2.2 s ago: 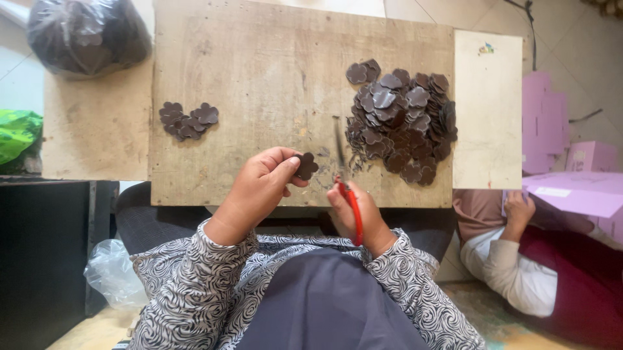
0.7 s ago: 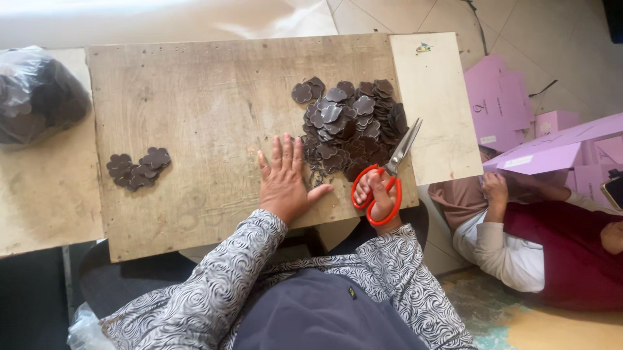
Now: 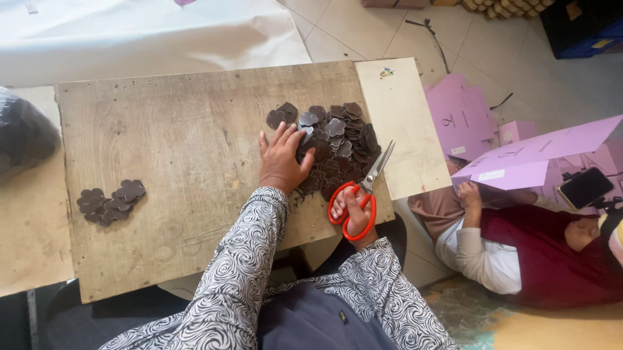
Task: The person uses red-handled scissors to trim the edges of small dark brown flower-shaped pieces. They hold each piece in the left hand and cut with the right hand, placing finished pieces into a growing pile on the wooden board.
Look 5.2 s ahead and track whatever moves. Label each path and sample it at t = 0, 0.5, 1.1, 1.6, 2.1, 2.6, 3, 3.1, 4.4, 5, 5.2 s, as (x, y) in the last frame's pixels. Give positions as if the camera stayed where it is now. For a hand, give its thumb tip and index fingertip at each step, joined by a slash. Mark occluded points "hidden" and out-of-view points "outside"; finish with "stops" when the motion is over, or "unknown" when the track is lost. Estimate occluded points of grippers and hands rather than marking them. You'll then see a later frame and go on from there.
red-handled scissors: (365, 187) (367, 186) (326, 171) (313, 193) (315, 199) (311, 202) (308, 200) (312, 201) (258, 255) stops
dark brown flower-shaped piece: hidden (272, 164) (261, 196) (252, 225) (254, 225) (230, 226) (250, 227) (240, 227) (218, 216) (221, 227) (221, 225)
left hand: (311, 151)/(302, 131) (265, 164)/(273, 160) (241, 201)/(246, 188) (237, 236)/(238, 212) (239, 255)/(223, 207) (208, 236)/(242, 195) (237, 235)/(251, 203) (241, 232)/(246, 216) (208, 224)/(202, 221) (219, 230)/(201, 216) (221, 230)/(199, 217)
right hand: (349, 190)/(346, 201) (351, 188)/(346, 199) (289, 207)/(299, 199) (274, 231)/(284, 220) (270, 230)/(287, 221) (268, 228)/(282, 229) (265, 231)/(283, 226) (270, 227)/(286, 225) (245, 300)/(249, 270) (248, 301)/(246, 275) (247, 302)/(246, 274)

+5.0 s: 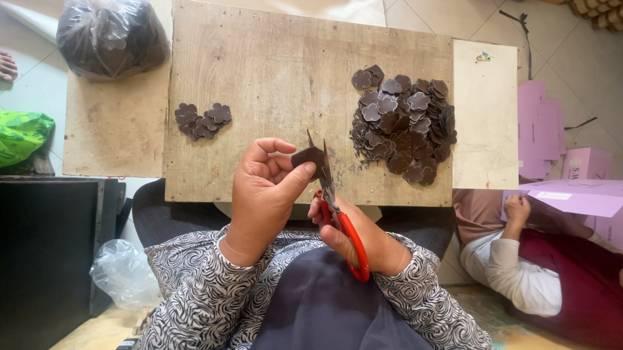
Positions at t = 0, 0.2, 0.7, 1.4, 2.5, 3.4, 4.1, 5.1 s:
left hand: (307, 165)/(293, 148) (309, 165)/(291, 148) (310, 163)/(292, 150) (307, 161)/(288, 150) (305, 166)/(286, 151) (300, 164)/(277, 144) (300, 167)/(277, 143) (308, 169)/(288, 149)
right hand: (324, 232)/(312, 214) (321, 233)/(312, 214) (320, 227)/(312, 205) (332, 219)/(316, 214) (333, 224)/(315, 214) (332, 221)/(321, 219) (327, 228)/(316, 216) (336, 230)/(314, 215)

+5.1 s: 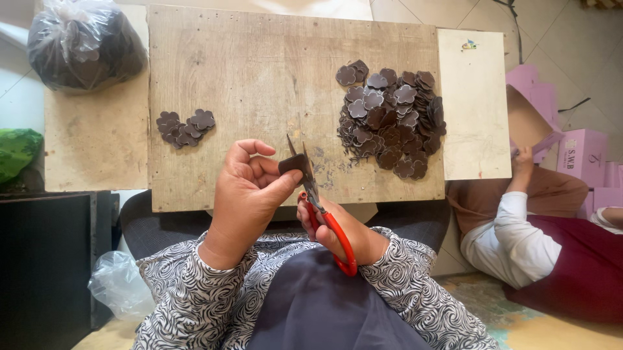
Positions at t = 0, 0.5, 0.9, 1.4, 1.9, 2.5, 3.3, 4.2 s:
left hand: (293, 172)/(272, 152) (294, 172)/(273, 151) (293, 170)/(272, 150) (293, 173)/(274, 152) (296, 178)/(292, 172) (295, 177)/(293, 171) (297, 176)/(293, 171) (305, 173)/(302, 175)
right hand: (323, 233)/(303, 218) (318, 234)/(302, 217) (317, 228)/(308, 218) (318, 231)/(304, 217) (329, 234)/(289, 199) (325, 232)/(303, 217) (319, 230)/(305, 219) (322, 218)/(307, 212)

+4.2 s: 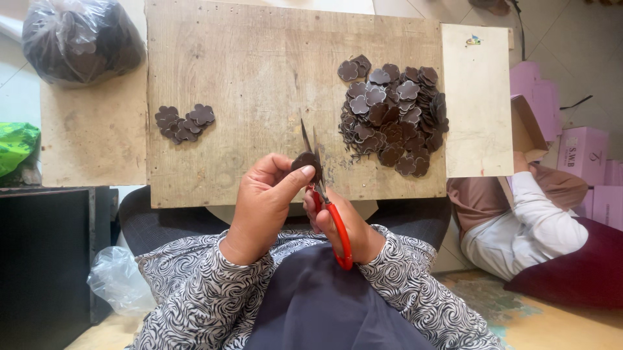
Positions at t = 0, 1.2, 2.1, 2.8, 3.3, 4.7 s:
dark brown flower-shaped piece: (305, 167) (301, 165) (298, 165) (286, 166) (283, 171) (287, 166)
left hand: (306, 170)/(303, 172) (298, 165)/(298, 168) (295, 163)/(295, 167) (285, 162)/(285, 162) (284, 166)/(284, 167) (289, 162)/(290, 161)
right hand: (323, 216)/(307, 209) (321, 208)/(309, 213) (320, 207)/(310, 213) (316, 205)/(310, 217) (317, 216)/(306, 220) (318, 212)/(305, 218)

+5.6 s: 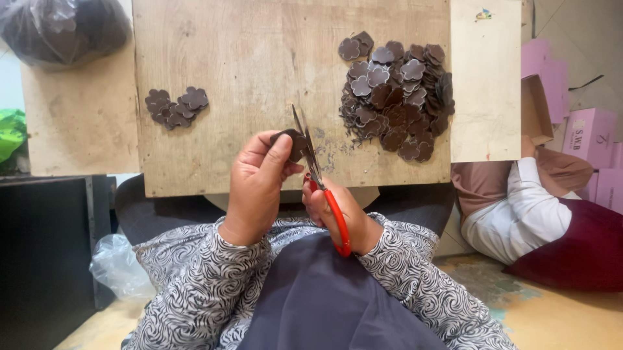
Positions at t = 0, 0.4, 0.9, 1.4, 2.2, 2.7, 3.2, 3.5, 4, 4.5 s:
left hand: (282, 141)/(289, 139) (284, 139)/(291, 139) (292, 143)/(298, 147) (290, 143)/(296, 141) (281, 142)/(287, 144) (279, 135)/(293, 139) (283, 140)/(292, 139) (289, 142)/(296, 141) stops

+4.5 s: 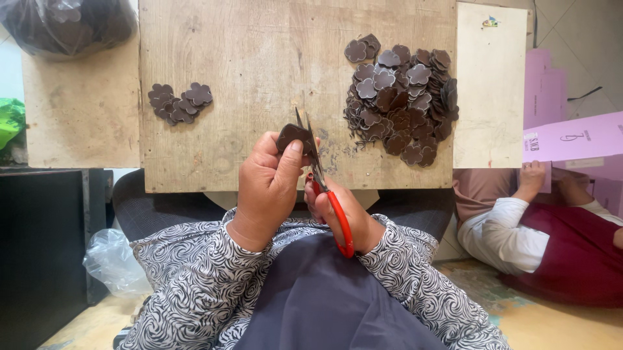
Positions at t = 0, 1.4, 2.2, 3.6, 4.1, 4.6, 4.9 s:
dark brown flower-shaped piece: (295, 141) (294, 145) (291, 145) (294, 148) (300, 151) (299, 159) (298, 161)
left hand: (297, 144)/(304, 143) (298, 146)/(296, 152) (294, 147)/(295, 152) (298, 150)/(294, 157) (299, 156)/(297, 155) (302, 161)/(304, 161) (299, 161)/(305, 162)
right hand: (321, 196)/(307, 200) (320, 203)/(306, 205) (319, 201)/(309, 207) (321, 205)/(306, 207) (327, 212)/(305, 206) stops

